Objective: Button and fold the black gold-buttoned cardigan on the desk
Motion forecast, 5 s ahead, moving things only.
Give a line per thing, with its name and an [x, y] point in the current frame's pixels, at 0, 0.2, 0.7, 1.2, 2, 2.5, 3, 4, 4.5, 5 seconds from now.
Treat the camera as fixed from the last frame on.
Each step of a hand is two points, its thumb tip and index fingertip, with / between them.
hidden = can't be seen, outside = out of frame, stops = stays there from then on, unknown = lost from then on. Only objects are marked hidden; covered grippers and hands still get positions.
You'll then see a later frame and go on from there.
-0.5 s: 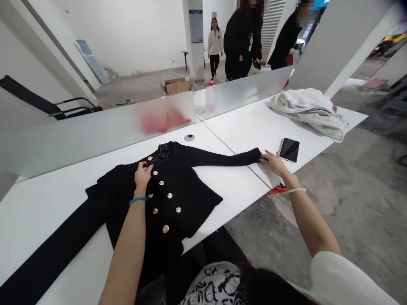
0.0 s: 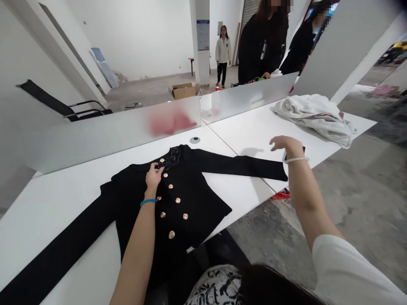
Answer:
left hand: [163, 167]/[159, 165] [163, 167]/[158, 164] [161, 197]/[161, 188] [173, 251]/[176, 232] [141, 267]/[126, 256] [164, 232]/[158, 219] [207, 215]/[199, 195] [160, 132]/[175, 129] [123, 181]/[112, 176] [136, 191]/[127, 185]
right hand: [262, 147]/[262, 143] [233, 151]/[230, 146] [170, 181]/[165, 172] [170, 182]/[167, 172] [206, 161]/[201, 155] [265, 165]/[261, 159] unknown

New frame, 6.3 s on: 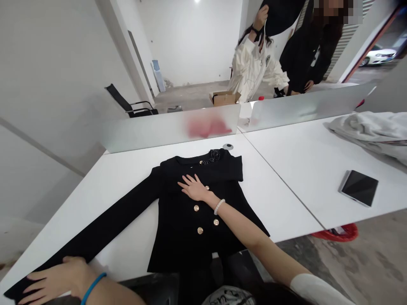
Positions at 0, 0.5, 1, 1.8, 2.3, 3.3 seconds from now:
right hand: [182, 191]/[179, 183] [182, 190]/[179, 183] [189, 174]/[185, 171] [182, 177]/[186, 173] [195, 168]/[191, 156] [233, 168]/[227, 164]

